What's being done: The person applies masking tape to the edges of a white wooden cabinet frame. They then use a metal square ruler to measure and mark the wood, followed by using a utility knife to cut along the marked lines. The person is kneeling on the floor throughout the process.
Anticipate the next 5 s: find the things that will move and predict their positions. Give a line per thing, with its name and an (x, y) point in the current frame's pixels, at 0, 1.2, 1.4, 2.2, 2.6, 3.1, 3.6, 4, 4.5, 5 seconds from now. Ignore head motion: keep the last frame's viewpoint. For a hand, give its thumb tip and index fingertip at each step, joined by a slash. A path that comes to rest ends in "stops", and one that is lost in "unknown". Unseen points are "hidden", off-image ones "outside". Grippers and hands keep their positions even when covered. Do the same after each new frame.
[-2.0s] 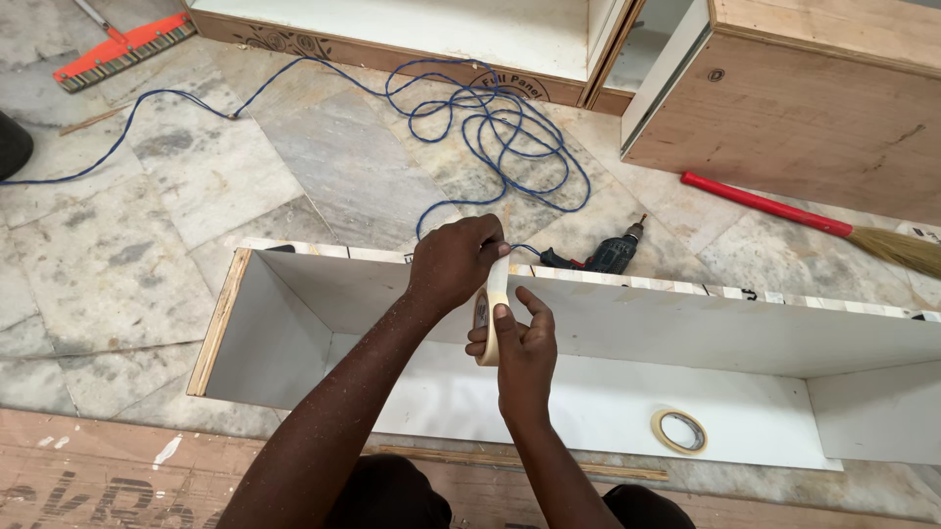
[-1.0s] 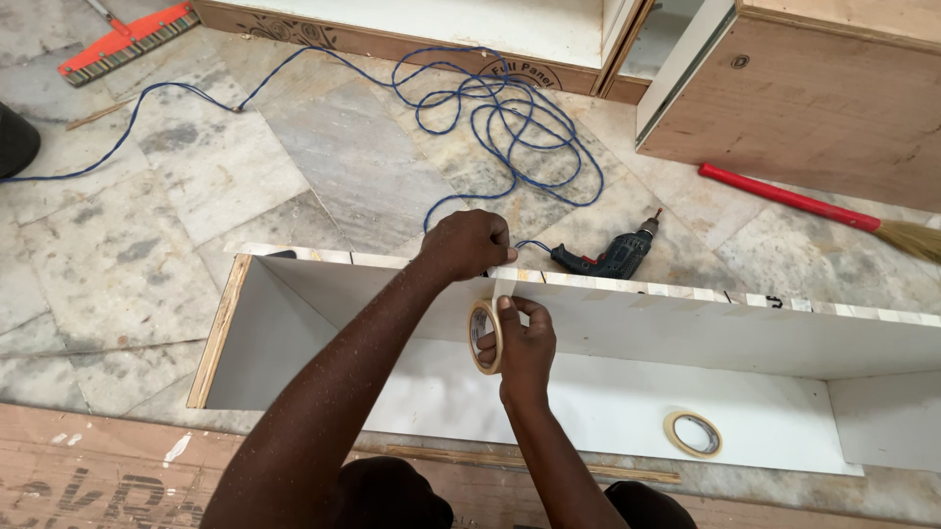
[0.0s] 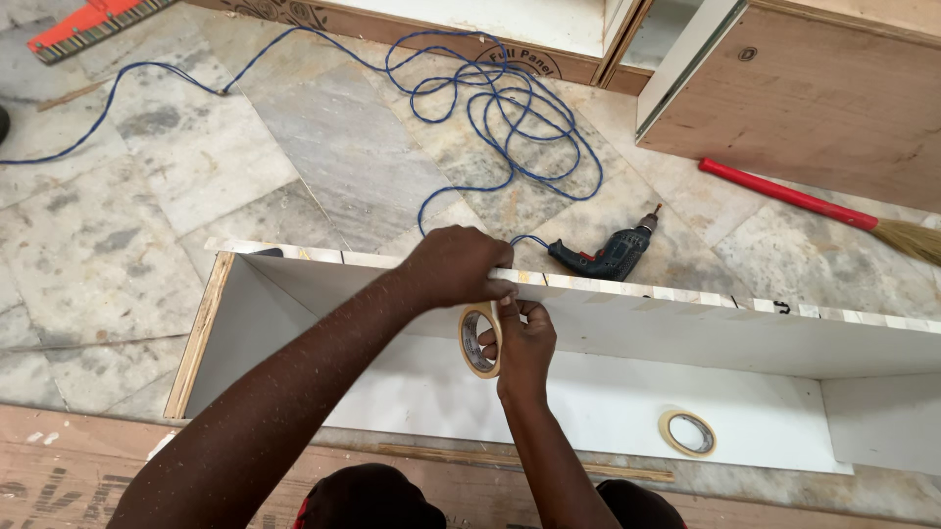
roll of cream masking tape: (481, 339) (594, 345) (572, 358) (485, 403) (463, 400) (406, 395) (412, 386) (439, 368) (454, 344) (442, 338)
left hand: (506, 296)/(493, 273) (491, 308)/(493, 267) (495, 305)/(500, 259) (558, 219)/(525, 205) (534, 219)/(500, 199) (420, 206)/(391, 200) (322, 203)/(307, 177) (452, 346)/(441, 335) (467, 285)/(451, 279) (469, 236)/(450, 239)
right hand: (505, 292)/(501, 308) (653, 319)/(624, 316) (611, 324)/(601, 332) (484, 378)/(497, 364) (456, 378)/(472, 365) (394, 370)/(416, 357) (397, 365)/(428, 343) (423, 364)/(451, 330) (454, 326)/(486, 306) (455, 314)/(470, 302)

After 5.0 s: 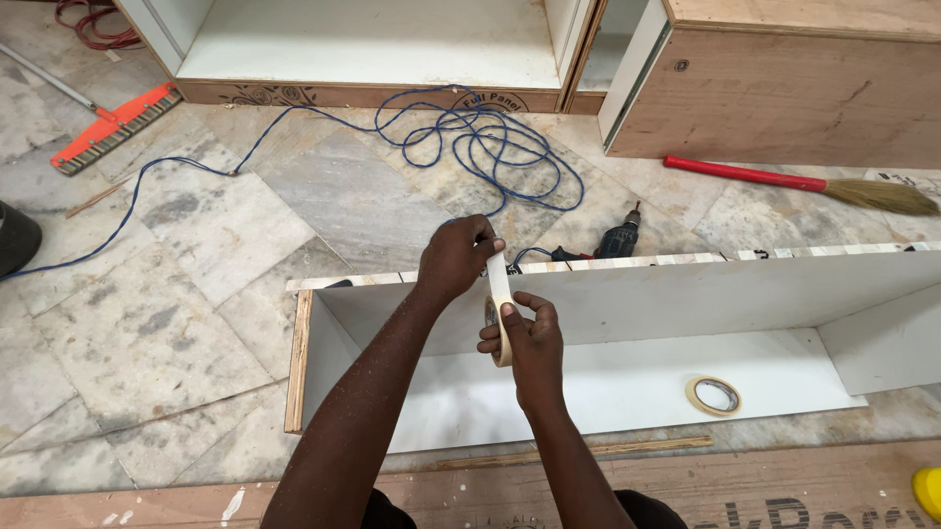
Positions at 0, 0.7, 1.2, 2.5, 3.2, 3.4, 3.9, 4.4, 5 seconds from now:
roll of cream masking tape: (498, 329) (494, 329) (487, 331) (484, 332) (460, 345) (454, 357) (452, 347) (448, 334) (448, 332)
left hand: (503, 242)/(488, 248) (503, 242)/(489, 249) (504, 254)/(485, 258) (501, 289)/(492, 262) (496, 298)/(485, 273) (487, 298)/(492, 263) (457, 317)/(445, 306) (445, 266)/(430, 267) (456, 242)/(439, 244)
right hand: (508, 304)/(514, 297) (500, 304)/(506, 297) (495, 288)/(497, 300) (498, 287)/(499, 299) (488, 312)/(482, 316) (477, 322)/(469, 324) (445, 333)/(451, 313) (447, 319)/(474, 293) (452, 305)/(466, 292)

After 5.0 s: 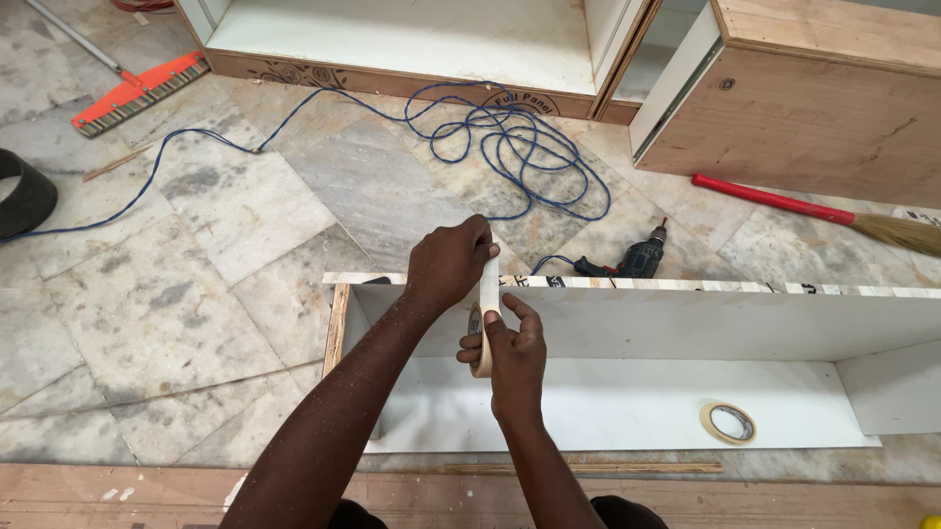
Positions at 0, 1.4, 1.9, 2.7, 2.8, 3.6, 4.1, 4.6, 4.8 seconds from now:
roll of cream masking tape: (482, 339) (468, 343) (466, 342) (451, 364) (452, 369) (438, 338) (436, 332) stops
left hand: (498, 247)/(480, 247) (493, 269)/(482, 270) (486, 302)/(476, 273) (475, 306)/(487, 266) (471, 308)/(488, 255) (452, 278)/(433, 275) (453, 255)/(437, 258) stops
right hand: (491, 312)/(502, 299) (485, 296)/(484, 315) (487, 302)/(483, 308) (474, 325)/(468, 327) (466, 339)/(464, 334) (434, 316)/(461, 305) (445, 303)/(453, 302) stops

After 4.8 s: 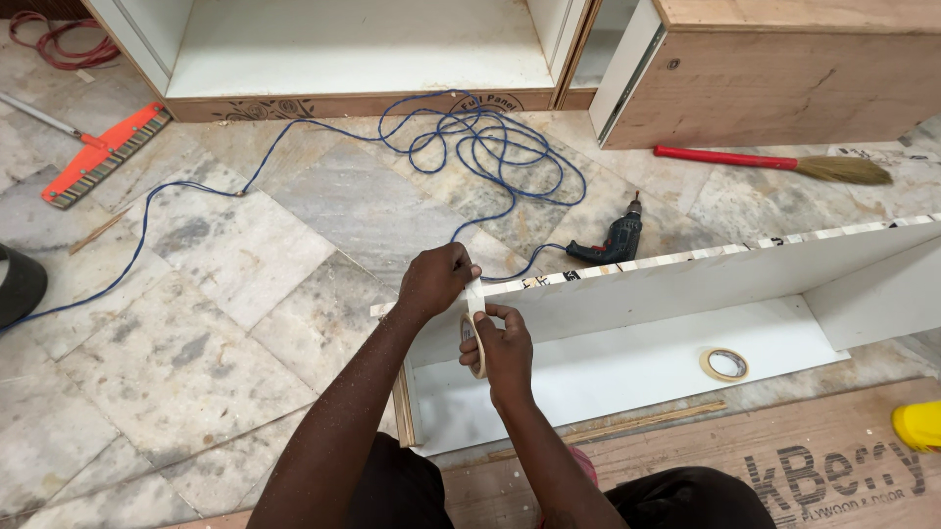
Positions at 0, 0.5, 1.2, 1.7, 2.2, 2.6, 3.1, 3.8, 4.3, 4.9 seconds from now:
roll of cream masking tape: (475, 342) (467, 348) (469, 348) (469, 351) (455, 372) (470, 372) (453, 366) (442, 354) (440, 355) (431, 359)
left hand: (478, 272)/(463, 275) (481, 283)/(463, 287) (495, 289)/(461, 297) (471, 321)/(467, 291) (475, 317)/(472, 286) (463, 343)/(453, 311) (447, 319)/(437, 316) (437, 269)/(427, 271) (441, 273)/(428, 274) (445, 300)/(436, 296)
right hand: (479, 313)/(481, 312) (474, 307)/(478, 318) (476, 307)/(477, 317) (482, 312)/(473, 318) (481, 335)/(473, 337) (459, 364)/(467, 335) (448, 351)/(461, 325) (439, 326)/(444, 319) (441, 324)/(440, 320) (438, 314)/(439, 327)

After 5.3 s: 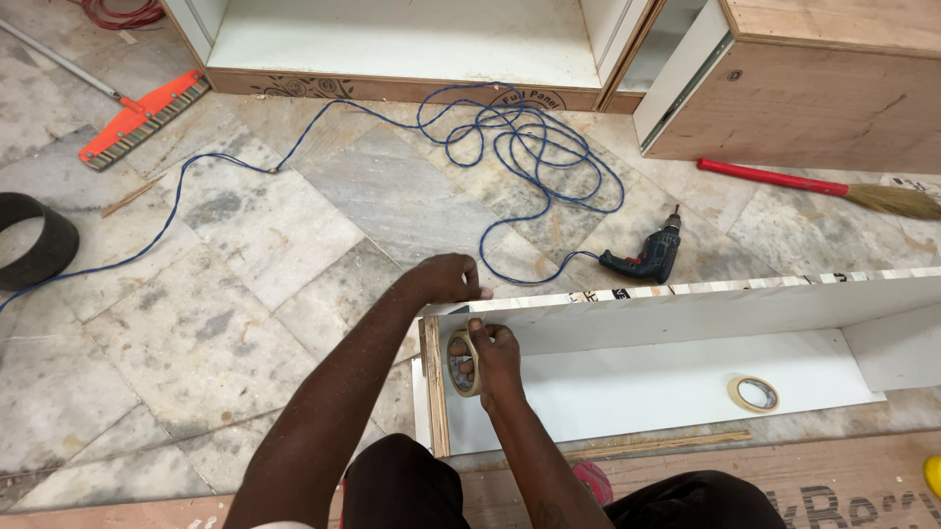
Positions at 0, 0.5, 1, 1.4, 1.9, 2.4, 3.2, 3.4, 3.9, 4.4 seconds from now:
roll of cream masking tape: (465, 363) (465, 365) (469, 365) (471, 365) (502, 405) (498, 365) (468, 354) (468, 361) (456, 372) (455, 372)
left hand: (487, 298)/(467, 291) (478, 322)/(477, 293) (480, 325)/(485, 286) (476, 330)/(487, 292) (463, 312)/(492, 278) (498, 331)/(483, 322) (454, 292)/(446, 295) (453, 295)/(445, 295) (443, 287)/(436, 288) (449, 286)/(440, 287)
right hand: (473, 317)/(473, 331) (477, 319)/(475, 329) (481, 327)/(474, 323) (489, 328)/(475, 330) (504, 375)/(502, 369) (483, 349)/(499, 302) (463, 343)/(470, 324) (460, 347)/(467, 330) (449, 342)/(450, 341) (448, 340)/(450, 353)

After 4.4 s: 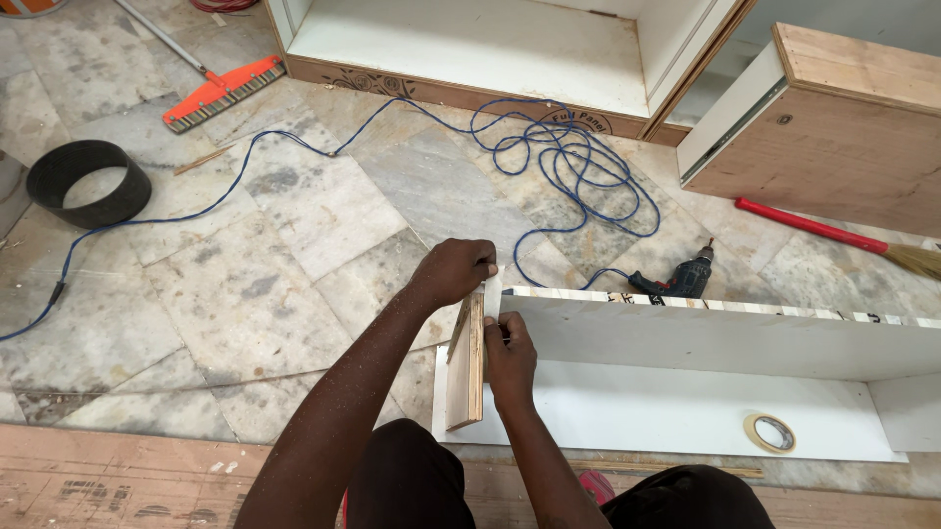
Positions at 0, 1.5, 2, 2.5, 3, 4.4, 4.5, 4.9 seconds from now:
roll of cream masking tape: (490, 350) (488, 348) (486, 356) (486, 351) (486, 379) (543, 263) stops
left hand: (495, 268)/(486, 269) (489, 294)/(481, 291) (489, 308)/(487, 285) (492, 308)/(489, 288) (490, 323)/(492, 297) (481, 275)/(474, 280) (487, 286)/(476, 280) (469, 276)/(469, 272)
right hand: (488, 319)/(487, 333) (487, 310)/(481, 323) (487, 316)/(484, 322) (490, 319)/(483, 315) (491, 336)/(478, 337) (490, 306)/(505, 272) stops

